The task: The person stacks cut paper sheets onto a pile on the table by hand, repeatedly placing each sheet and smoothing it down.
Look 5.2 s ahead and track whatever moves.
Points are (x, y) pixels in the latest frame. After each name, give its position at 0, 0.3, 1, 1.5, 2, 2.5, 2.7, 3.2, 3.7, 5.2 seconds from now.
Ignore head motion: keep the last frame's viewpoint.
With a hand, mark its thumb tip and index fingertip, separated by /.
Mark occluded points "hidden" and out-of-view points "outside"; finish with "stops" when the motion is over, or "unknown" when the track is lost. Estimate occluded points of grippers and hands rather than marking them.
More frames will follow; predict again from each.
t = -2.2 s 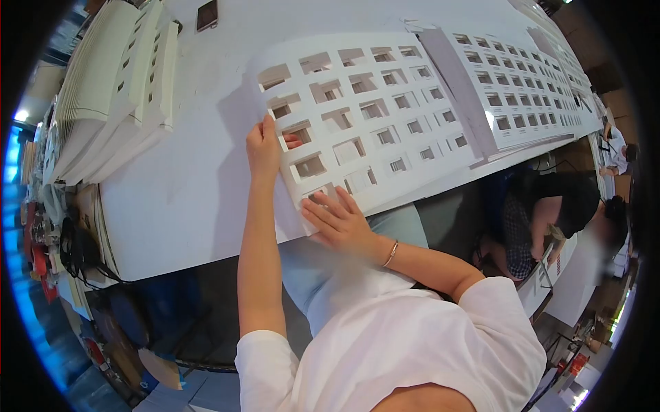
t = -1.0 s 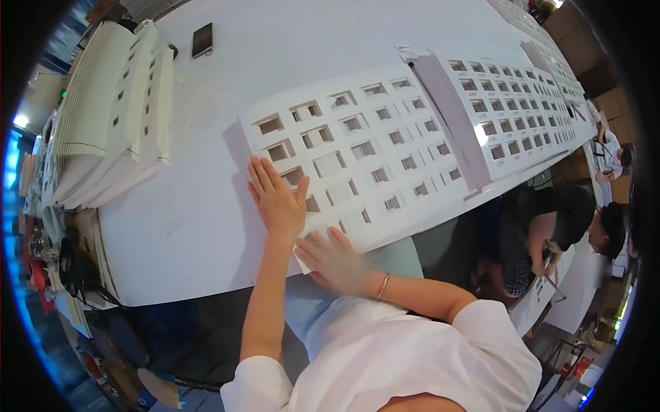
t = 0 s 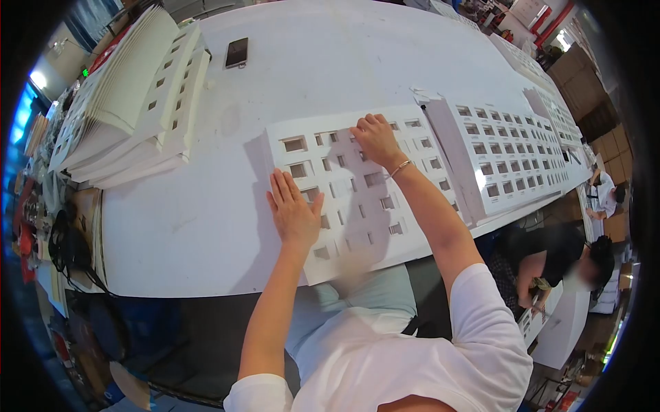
white die-cut paper sheet: (514, 148) (514, 148) (514, 148) (514, 148) (523, 150) (519, 150) (443, 156) (382, 148) (370, 134) (368, 178)
right hand: (361, 136)/(358, 134) (373, 132)/(372, 130) (382, 176)/(386, 159) (319, 294)/(310, 264) (464, 165)/(477, 156) (473, 161)/(476, 166) (477, 150)/(469, 155) (451, 146)/(447, 150) (439, 125)/(447, 125) (324, 286)/(310, 264)

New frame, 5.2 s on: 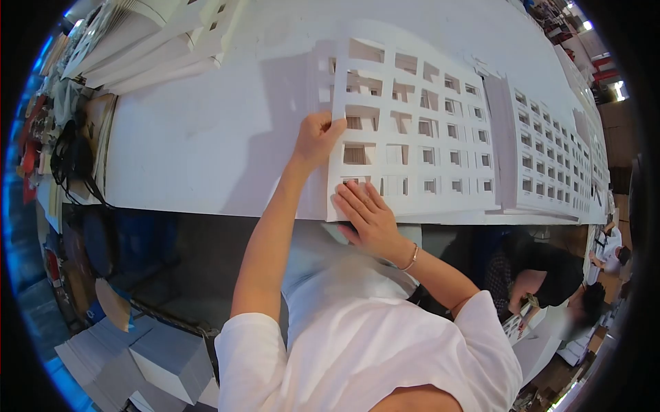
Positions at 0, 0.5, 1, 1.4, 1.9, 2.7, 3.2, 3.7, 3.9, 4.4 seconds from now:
white die-cut paper sheet: (421, 124) (422, 123) (431, 127) (436, 132) (427, 135) (427, 135) hidden hidden hidden hidden
white die-cut paper sheet: (551, 153) (551, 153) (551, 153) (551, 153) (558, 157) (500, 117) (414, 112) (427, 124) (424, 128) (417, 125)
left hand: (341, 120)/(340, 129) (359, 70)/(332, 41) (365, 119)/(331, 85) (365, 136)/(334, 101) (364, 138)/(331, 101) (364, 137)/(339, 101) (332, 109)/(334, 107) (343, 102)/(336, 120) (340, 100)/(336, 114) (336, 101)/(332, 111)
right hand: (345, 226)/(337, 197) (346, 215)/(334, 192) (345, 226)/(339, 200) (464, 163)/(479, 151) (520, 157)/(525, 161) (574, 141)/(566, 154) (490, 147)/(485, 160) (509, 164)/(514, 165) (516, 190)/(529, 185) (499, 218)/(496, 218)

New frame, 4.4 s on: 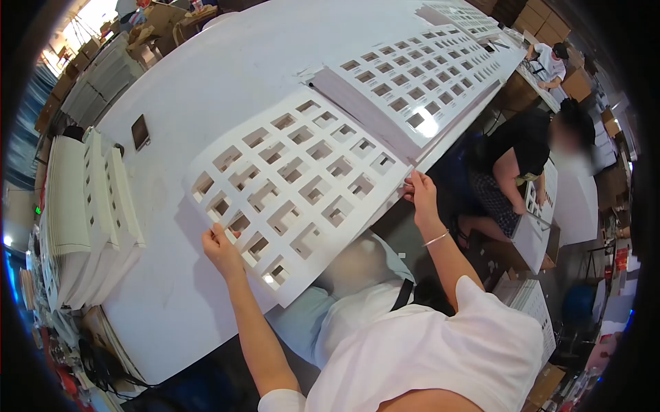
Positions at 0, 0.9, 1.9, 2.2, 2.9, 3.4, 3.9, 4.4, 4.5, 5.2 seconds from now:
white die-cut paper sheet: (428, 70) (428, 70) (428, 70) (428, 70) (429, 67) (334, 130) (288, 151) (288, 170) stops
left hand: (215, 223)/(221, 228) (213, 221)/(214, 227) (220, 182)/(191, 179) (226, 196)/(197, 196) (247, 222)/(211, 220) (248, 223)/(221, 212) (211, 224)/(222, 227) (216, 220)/(226, 225) (216, 221)/(226, 226) (205, 215)/(213, 222)
right hand: (411, 173)/(411, 175) (295, 279)/(270, 266) (289, 294)/(265, 280) (291, 295)/(267, 280) (376, 111)/(380, 102) (337, 107)/(337, 125) (357, 110)/(358, 111) (288, 236)/(266, 216) (284, 285)/(254, 267) (290, 295)/(259, 278)

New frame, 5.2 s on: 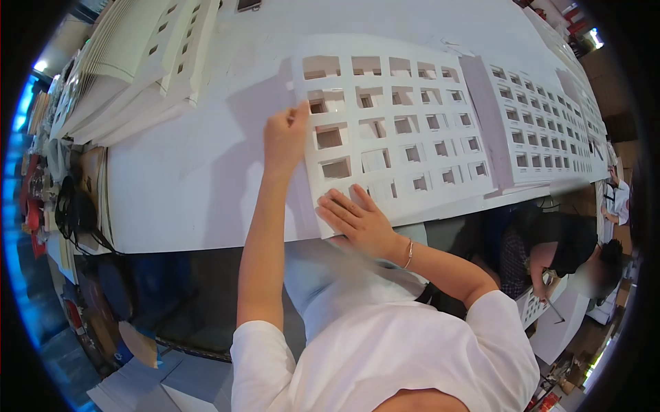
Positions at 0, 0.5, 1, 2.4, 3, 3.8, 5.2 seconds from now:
white die-cut paper sheet: (402, 124) (398, 120) (422, 124) hidden hidden hidden hidden
white die-cut paper sheet: (540, 119) (540, 119) (540, 119) (416, 96) (414, 122) (403, 128) (405, 129)
left hand: (305, 108)/(303, 120) (324, 83)/(294, 62) (345, 135)/(305, 111) (316, 122)/(321, 137) (315, 129)/(306, 119) unknown
right hand: (335, 239)/(321, 207) (335, 235)/(320, 204) (340, 241)/(332, 209) (498, 124)/(494, 126) (336, 233)/(324, 198) (335, 239)/(322, 207) (508, 133)/(512, 138)

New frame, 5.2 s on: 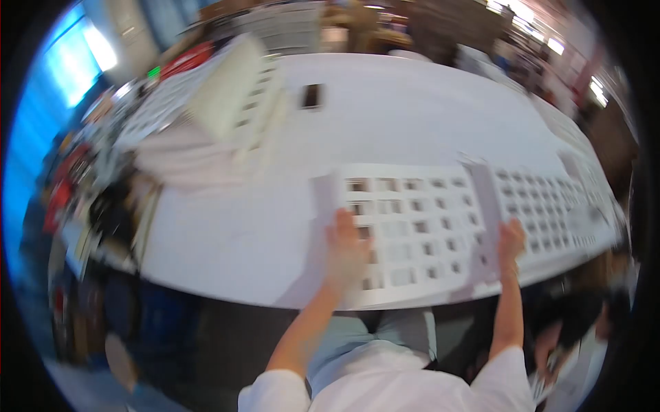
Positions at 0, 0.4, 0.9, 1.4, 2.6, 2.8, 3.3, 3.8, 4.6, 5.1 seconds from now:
white die-cut paper sheet: (542, 211) (541, 212) (512, 210) (436, 216) (413, 225) (411, 226) (417, 223) (424, 226) stops
white die-cut paper sheet: hidden hidden hidden hidden (541, 210) (541, 210) (541, 210) (541, 210) (548, 210) (459, 196)
right hand: (504, 225)/(508, 228) (508, 220)/(512, 221) (525, 203)/(527, 208) (509, 208)/(503, 216) (370, 308)/(357, 289) (370, 307)/(356, 290) (364, 305)/(356, 286) (365, 309)/(363, 291) (504, 225)/(507, 225) (530, 199)/(520, 201)

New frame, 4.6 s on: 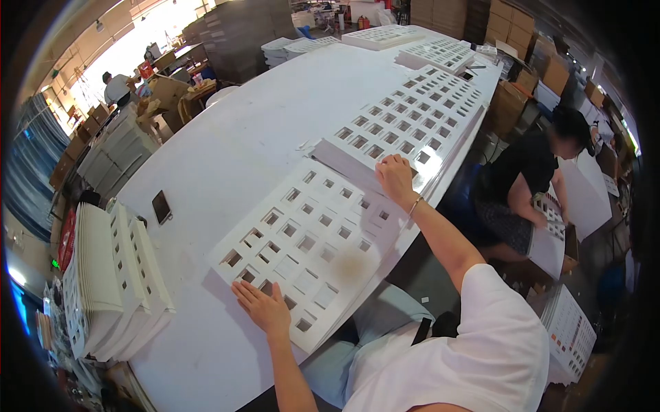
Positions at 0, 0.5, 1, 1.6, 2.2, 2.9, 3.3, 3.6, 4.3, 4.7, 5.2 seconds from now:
white die-cut paper sheet: (415, 116) (320, 188) (316, 232) (315, 237) (310, 237) (308, 240) (313, 238) (314, 239) (310, 241) (310, 243) (306, 245)
left hand: (274, 284)/(240, 282) (270, 286)/(247, 279) (247, 286)/(256, 291) (243, 288)/(254, 294) (240, 289)/(255, 295) (244, 292)/(249, 296) (237, 248)/(209, 242) (239, 254)/(212, 253) (257, 294)/(230, 290) (255, 296)/(229, 288) (261, 290)/(231, 287)
right hand: (376, 174)/(379, 171) (353, 152)/(347, 162) (381, 194)/(382, 191) (343, 330)/(318, 315) (335, 317)/(313, 311) (321, 338)/(301, 339) (322, 339)/(300, 339) (318, 337)/(299, 337) (320, 339)/(300, 338) (321, 342)/(297, 339) (324, 340)/(303, 339)

